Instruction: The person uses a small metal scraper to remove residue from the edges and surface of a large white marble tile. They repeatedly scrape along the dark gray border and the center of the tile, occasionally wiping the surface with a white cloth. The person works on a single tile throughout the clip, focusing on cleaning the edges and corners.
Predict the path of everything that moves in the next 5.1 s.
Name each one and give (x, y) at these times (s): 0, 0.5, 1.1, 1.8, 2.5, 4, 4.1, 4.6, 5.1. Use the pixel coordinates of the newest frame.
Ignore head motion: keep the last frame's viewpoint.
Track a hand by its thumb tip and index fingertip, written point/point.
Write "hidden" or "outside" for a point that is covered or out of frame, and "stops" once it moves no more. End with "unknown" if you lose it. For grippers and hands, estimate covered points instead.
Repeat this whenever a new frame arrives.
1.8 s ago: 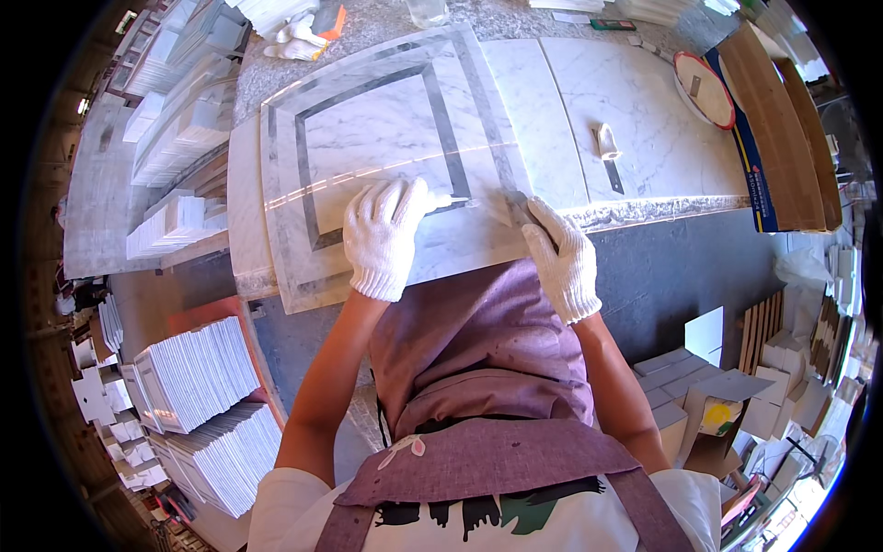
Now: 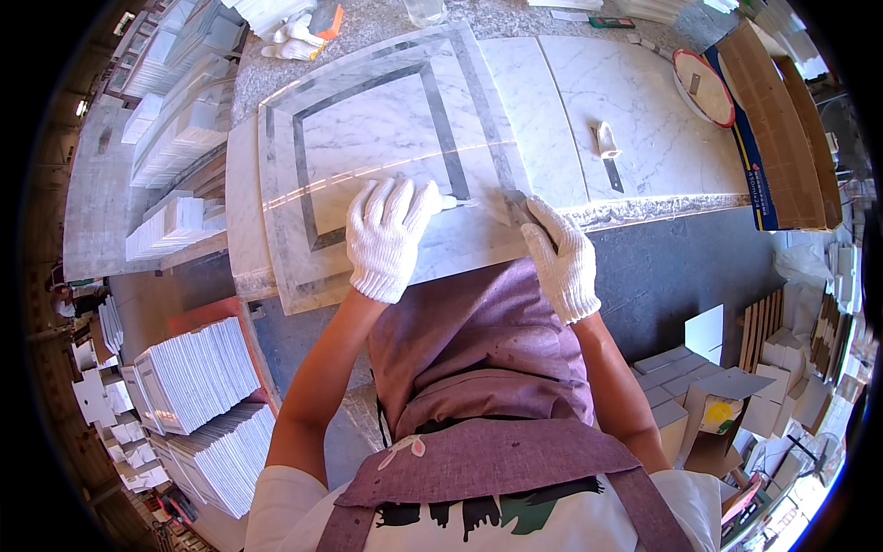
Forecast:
small white glue bottle: (444, 201) (444, 202) (444, 202) (444, 202) (443, 202) (518, 62) stops
flat metal scraper blade: hidden hidden (514, 205) (514, 205) (514, 205) (529, 142) (528, 140) (547, 142) (647, 208)
left hand: (414, 214)/(431, 187) (414, 215)/(431, 187) (413, 215)/(431, 188) (413, 215)/(432, 189) (413, 213)/(429, 188) (514, 77)/(492, 53) (497, 85)/(480, 57) (455, 257)/(461, 208) (451, 247)/(442, 203)

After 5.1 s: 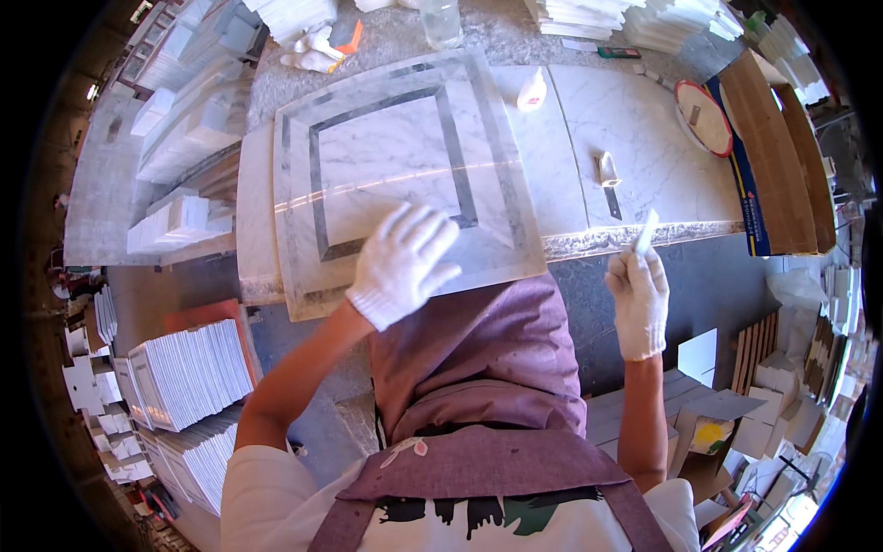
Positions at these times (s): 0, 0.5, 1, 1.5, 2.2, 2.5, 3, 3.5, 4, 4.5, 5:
flat metal scraper blade: (646, 235) (612, 241) (603, 223) (476, 205) (454, 210) (457, 217) (458, 208) (482, 198) (479, 197) (473, 201) (460, 208)
left hand: (459, 264)/(452, 221) (431, 213)/(414, 168) (469, 245)/(458, 198) (492, 316)/(497, 289) (425, 273)/(420, 253) stops
right hand: (631, 251)/(625, 243) (616, 269)/(604, 254) (608, 255)/(600, 234) (508, 218)/(501, 199) (495, 215)/(477, 200) (495, 216)/(476, 202) (495, 216)/(481, 199) (502, 232)/(497, 206) (498, 234)/(495, 207) (496, 234)/(488, 207) (493, 224)/(481, 203)

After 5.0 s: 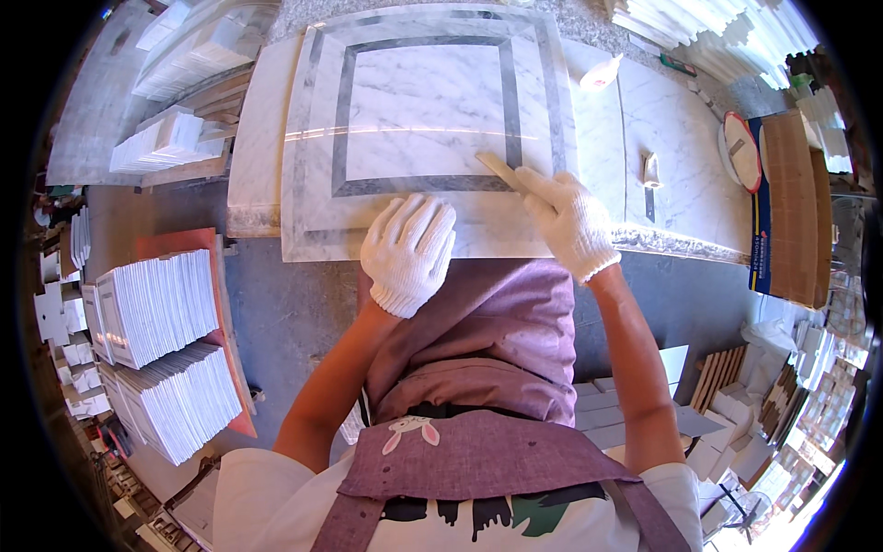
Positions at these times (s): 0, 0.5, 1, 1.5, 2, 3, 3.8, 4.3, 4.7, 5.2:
flat metal scraper blade: (499, 170) (491, 169) (488, 186) (474, 237) (586, 236) (510, 168) (503, 170) (506, 165) (491, 176) (496, 190)
left hand: (446, 231)/(449, 208) (447, 231)/(449, 208) (445, 230)/(447, 208) (496, 266)/(491, 262) (516, 346)/(536, 322) (464, 228)/(465, 205) (462, 228)/(465, 207) (462, 229)/(468, 205) (465, 231)/(469, 208) (470, 236)/(470, 211)
right hand: (532, 195)/(523, 170) (531, 192)/(516, 168) (528, 209)/(514, 179) (511, 273)/(508, 227) (596, 276)/(597, 247) (536, 197)/(531, 177) (532, 199)/(530, 177) (534, 195)/(530, 176) (532, 190)/(521, 170) (534, 186)/(516, 175)

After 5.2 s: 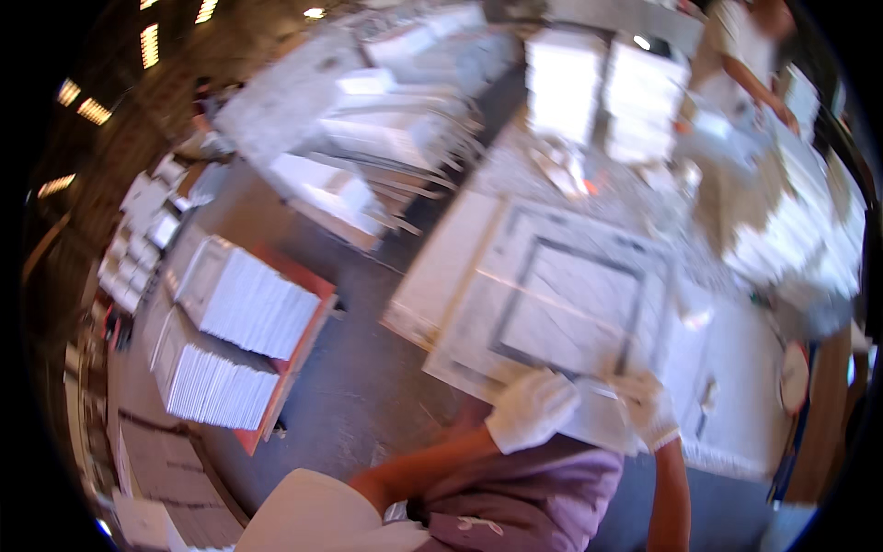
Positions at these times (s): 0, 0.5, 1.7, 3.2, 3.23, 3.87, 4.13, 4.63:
flat metal scraper blade: (596, 388) (601, 380) (589, 378) (601, 428) (603, 436) (591, 500) (577, 487) (575, 479)
small folded white cloth: (709, 396) (709, 396) (709, 396) (709, 396) (709, 396) (709, 396) (709, 396) (716, 361)
left hand: (565, 415)/(574, 397) (573, 413)/(580, 395) (567, 404)/(575, 388) (568, 393)/(577, 376) (572, 394)/(583, 376) (584, 465)/(596, 447) (685, 432)/(698, 407) (704, 374)/(702, 370)
right hand: (623, 392)/(614, 380) (624, 389)/(618, 379) (622, 389)/(612, 375) (617, 450)/(614, 432) (615, 458)/(612, 441) (601, 502)/(590, 494) (584, 497)/(570, 497) (579, 492)/(569, 485)

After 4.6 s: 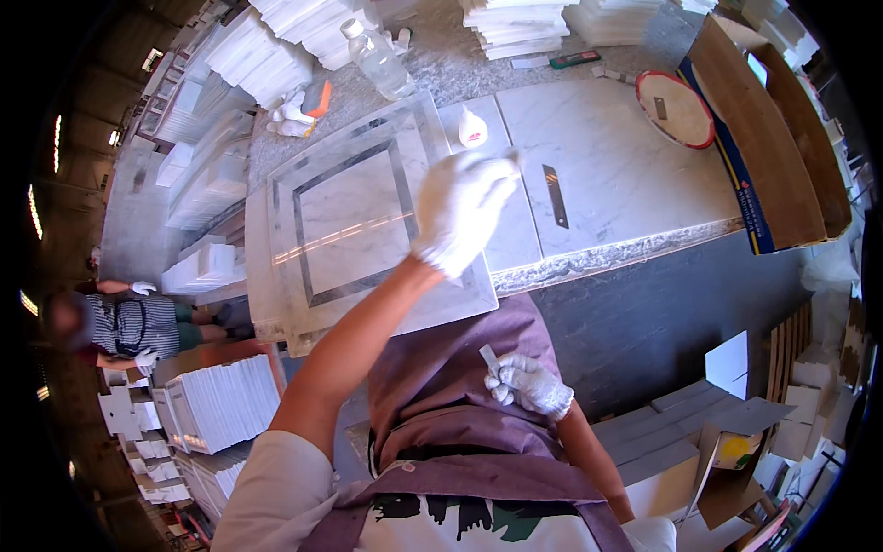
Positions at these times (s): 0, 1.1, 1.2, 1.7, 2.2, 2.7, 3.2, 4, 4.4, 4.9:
small folded white cloth: (512, 159) (480, 225) (506, 185) stops
left hand: (508, 182)/(504, 178) (473, 244)/(475, 235) (484, 218)/(486, 209) (435, 241)/(426, 206) (452, 308)/(436, 275) (479, 286)/(459, 254) (481, 268)/(461, 239) (469, 279)/(445, 260) (460, 301)/(443, 282) (461, 294)/(446, 277)
right hand: (505, 371)/(492, 370) (505, 368)/(494, 366) (505, 367)/(494, 365) (506, 365)/(497, 364) (499, 345)/(492, 345) (431, 296)/(427, 299) (415, 300)/(411, 302) (423, 305)/(419, 307) (431, 307)/(426, 309) (424, 310)/(419, 312)

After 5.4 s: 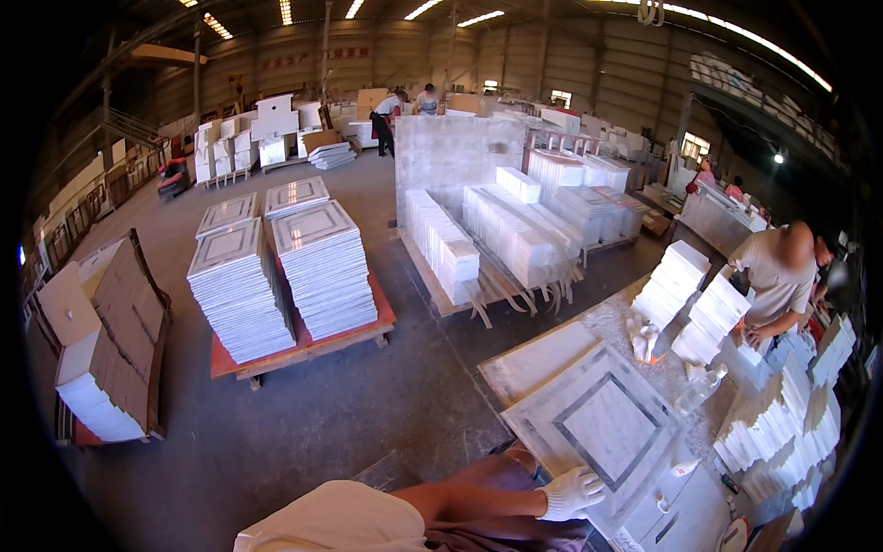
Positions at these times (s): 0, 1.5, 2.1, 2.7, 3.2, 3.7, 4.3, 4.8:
large white marble tile with gray borders: (607, 429) (607, 429) (606, 431) (598, 429) (594, 427) (590, 426) (580, 425) (604, 429)
small white glue bottle: (684, 468) (684, 468) (684, 468) (684, 468) (684, 468) (686, 466) (659, 539) (612, 525)
flat metal scraper blade: hidden outside outside outside (616, 544) (662, 474) hidden hidden
left hand: (584, 516)/(599, 495) (572, 536)/(587, 520) (556, 510)/(550, 517) (550, 500)/(550, 502) (537, 486)/(543, 487) (535, 512)/(536, 517) (488, 455)/(486, 459) (522, 480)/(535, 462)
right hand: (548, 494)/(544, 490) outside outside outside (622, 548)/(618, 543) (668, 481)/(670, 475) outside/(631, 548) (566, 547)/(577, 536)

